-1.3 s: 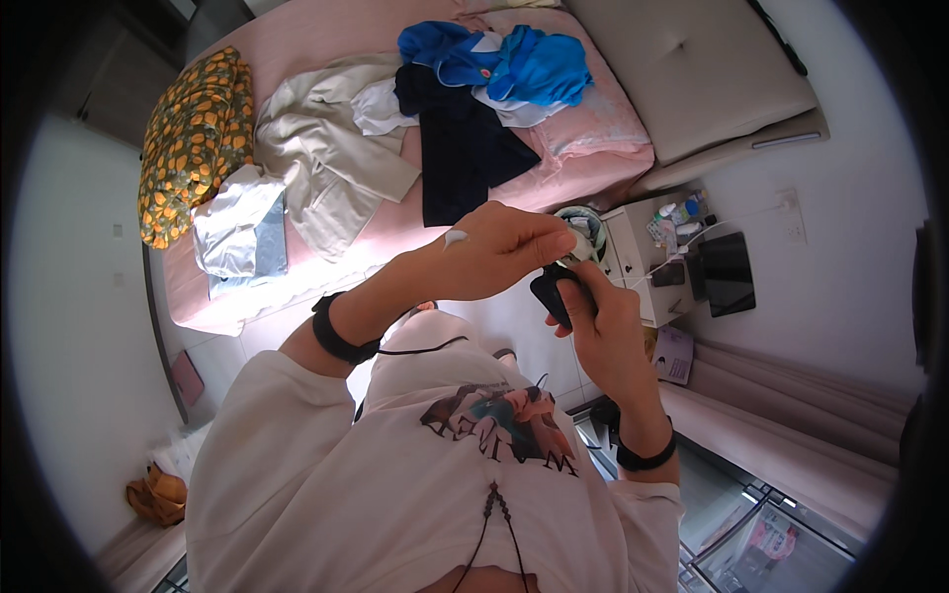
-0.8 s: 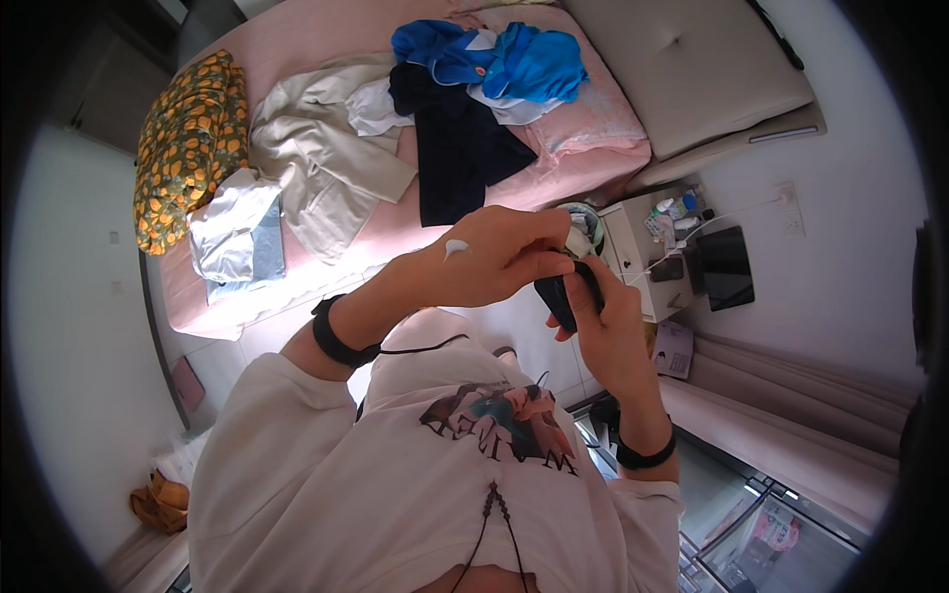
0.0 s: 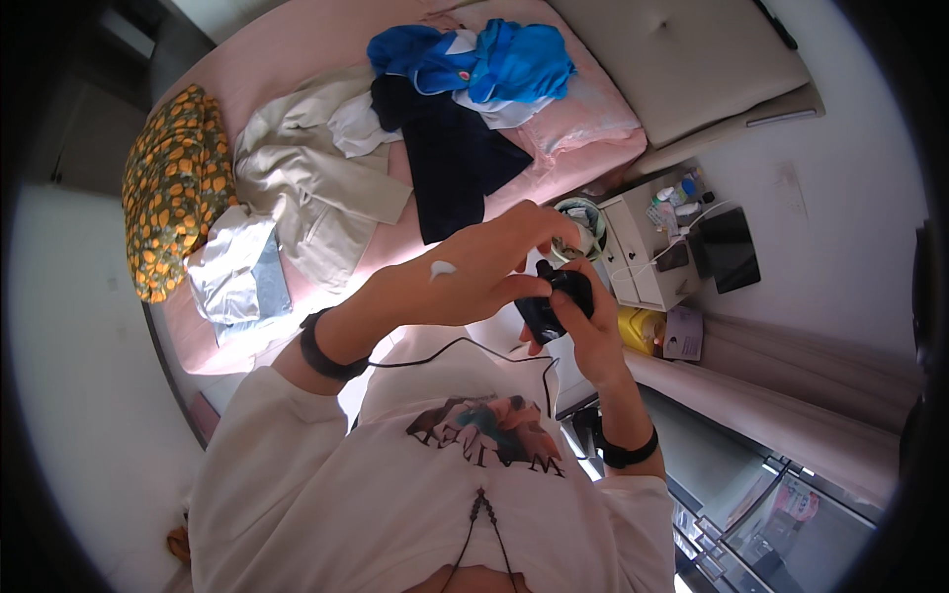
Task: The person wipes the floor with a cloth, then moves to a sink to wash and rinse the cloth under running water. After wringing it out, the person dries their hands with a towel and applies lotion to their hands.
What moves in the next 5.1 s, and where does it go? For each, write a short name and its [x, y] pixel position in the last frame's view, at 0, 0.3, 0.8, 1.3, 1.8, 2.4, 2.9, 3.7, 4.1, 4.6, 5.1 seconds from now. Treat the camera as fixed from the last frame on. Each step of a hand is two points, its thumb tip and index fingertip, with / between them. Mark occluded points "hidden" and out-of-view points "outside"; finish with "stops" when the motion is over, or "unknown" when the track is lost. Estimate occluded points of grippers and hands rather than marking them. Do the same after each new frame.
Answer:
dark lotion bottle: [553, 302] [592, 259] [623, 217] [667, 208] stops
left hand: [565, 281]/[555, 250] [588, 228]/[569, 224] [621, 210]/[614, 190] [588, 227]/[580, 214] [580, 202]/[580, 172] [381, 268]/[362, 226] [223, 310]/[198, 286] [75, 356]/[79, 288] [91, 315]/[96, 312] [130, 314]/[90, 292] [245, 388]/[239, 359]
right hand: [555, 291]/[550, 281] [582, 267]/[576, 254] [618, 226]/[613, 221] [642, 233]/[632, 239] [596, 108]/[555, 99] [300, 368]/[278, 343] [161, 356]/[139, 337] [59, 297]/[42, 286] [124, 442]/[43, 360] [108, 334]/[102, 377] [197, 462]/[195, 472]

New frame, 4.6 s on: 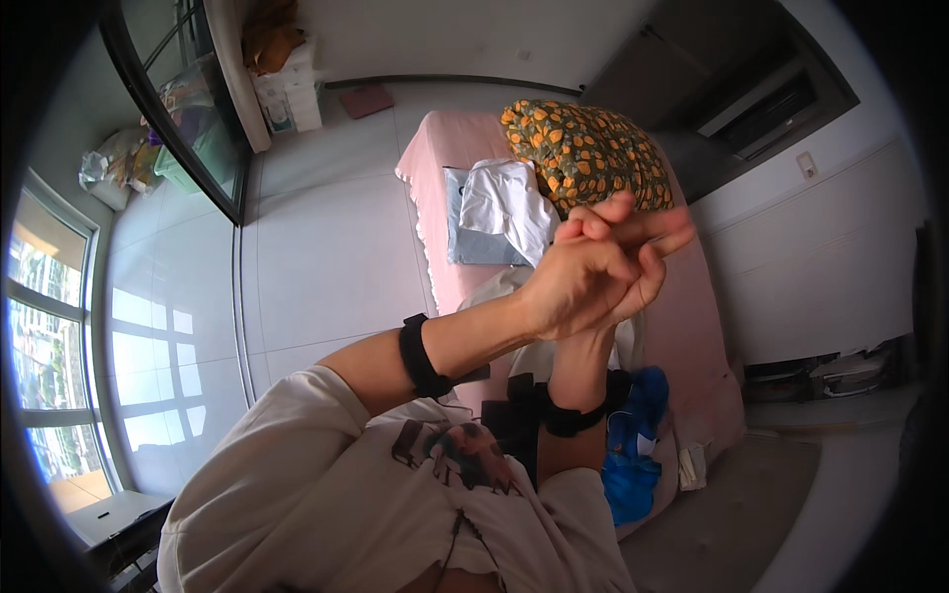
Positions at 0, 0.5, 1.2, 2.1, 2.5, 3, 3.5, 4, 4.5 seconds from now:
left hand: [644, 278]/[667, 223] [557, 366]/[571, 361] [561, 211]/[580, 168] [606, 258]/[637, 236] [615, 253]/[623, 245] [582, 357]/[599, 360] [641, 360]/[653, 351] [709, 320]/[709, 309] [731, 370]/[745, 356]
right hand: [645, 245]/[618, 199] [563, 337]/[534, 299] [512, 255]/[565, 229] [609, 259]/[624, 219] [608, 264]/[651, 247] [570, 326]/[593, 286] [634, 344]/[650, 298] [674, 296]/[721, 311] [746, 359]/[747, 317]

